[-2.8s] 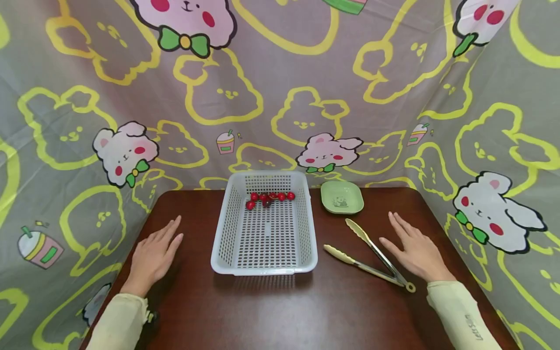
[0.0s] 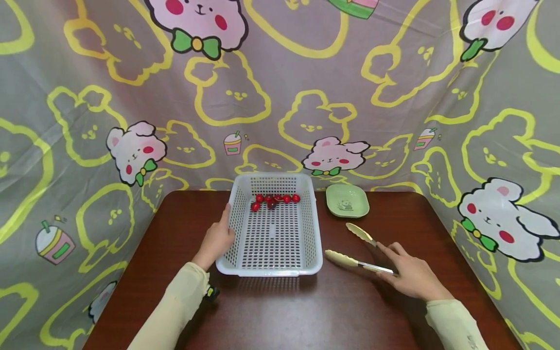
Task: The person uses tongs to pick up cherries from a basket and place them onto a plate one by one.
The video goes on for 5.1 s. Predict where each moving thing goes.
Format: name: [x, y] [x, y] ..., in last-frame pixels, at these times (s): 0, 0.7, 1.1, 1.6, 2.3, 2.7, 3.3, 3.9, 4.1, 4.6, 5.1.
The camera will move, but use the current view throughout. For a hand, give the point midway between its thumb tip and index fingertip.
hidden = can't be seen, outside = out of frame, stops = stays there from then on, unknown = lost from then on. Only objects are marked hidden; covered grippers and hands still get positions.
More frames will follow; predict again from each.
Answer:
yellow-tipped metal tongs: [369, 257] [374, 246] [370, 237] [360, 227] [349, 225] [334, 223] [321, 217] [308, 210] [301, 207] [293, 210] [291, 211]
right hand: [377, 259] [379, 248] [376, 239] [366, 233] [352, 234] [336, 234] [326, 230] [312, 220] [306, 215] [299, 211] [297, 212]

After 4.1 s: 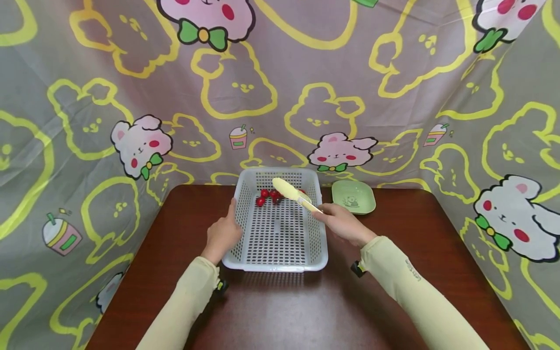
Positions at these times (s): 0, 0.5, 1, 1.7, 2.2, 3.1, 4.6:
yellow-tipped metal tongs: [306, 203] [299, 207] [296, 207] stops
right hand: [312, 212] [304, 207] [302, 209] [300, 208] stops

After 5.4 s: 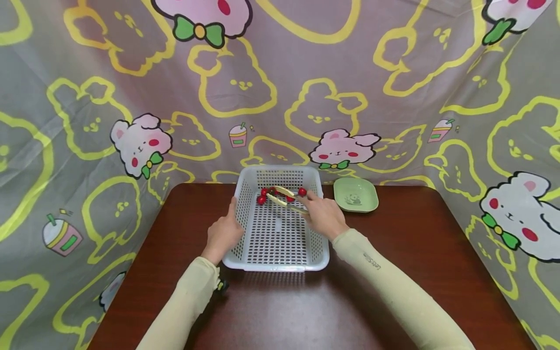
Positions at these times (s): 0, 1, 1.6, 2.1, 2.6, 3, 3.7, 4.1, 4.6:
yellow-tipped metal tongs: [296, 203] [303, 201] [315, 199] [329, 198] [339, 197] [348, 196] [360, 198] [364, 199] [364, 200]
dark red cherry: [272, 192] [277, 185] [288, 180] [301, 177] [312, 175] [322, 174] [337, 176] [341, 178] [343, 181]
right hand: [299, 207] [307, 207] [320, 205] [333, 204] [344, 205] [354, 204] [367, 206] [370, 207] [372, 207]

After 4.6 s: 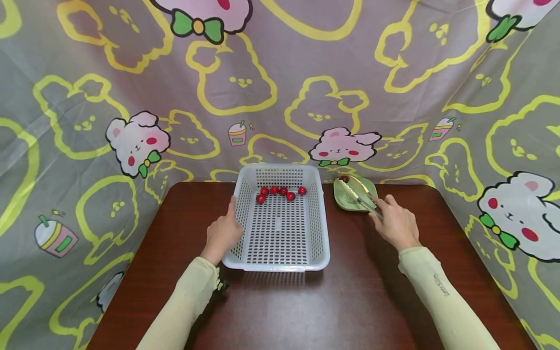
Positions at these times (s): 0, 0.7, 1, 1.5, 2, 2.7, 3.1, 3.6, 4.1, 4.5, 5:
yellow-tipped metal tongs: [365, 199] [363, 201] [362, 201] [361, 203] [360, 203] [363, 204] [359, 197] [341, 193] [319, 198] [310, 201] [308, 203]
right hand: [372, 206] [369, 208] [369, 208] [367, 209] [367, 210] [368, 210] [367, 203] [349, 200] [327, 204] [317, 206] [312, 207]

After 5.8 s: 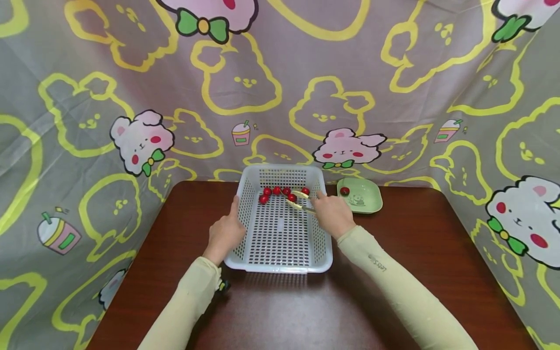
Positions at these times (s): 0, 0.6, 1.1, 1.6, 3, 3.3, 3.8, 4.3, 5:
yellow-tipped metal tongs: [310, 204] [309, 204] [307, 204] [306, 203] [315, 197] [318, 196] [325, 198] [345, 197] [366, 197]
bright red cherry: [292, 198] [291, 197] [288, 194] [286, 190] [285, 180] [289, 178] [298, 177] [318, 174] [343, 176]
right hand: [314, 209] [317, 209] [312, 208] [311, 206] [320, 203] [325, 203] [333, 205] [351, 204] [373, 206]

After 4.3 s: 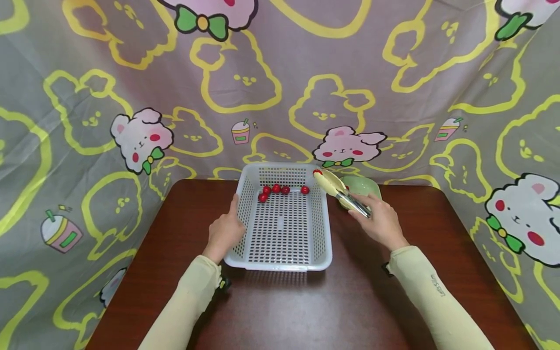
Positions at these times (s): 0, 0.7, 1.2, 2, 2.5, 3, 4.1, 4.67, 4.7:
yellow-tipped metal tongs: [344, 195] [365, 196] [371, 198] [370, 201] [369, 201] [369, 199] [334, 189] [307, 194] [306, 195]
bright red cherry: [317, 173] [343, 175] [352, 179] [353, 185] stops
right hand: [350, 203] [373, 205] [379, 207] [379, 207] [379, 208] [379, 206] [340, 194] [314, 196] [313, 197]

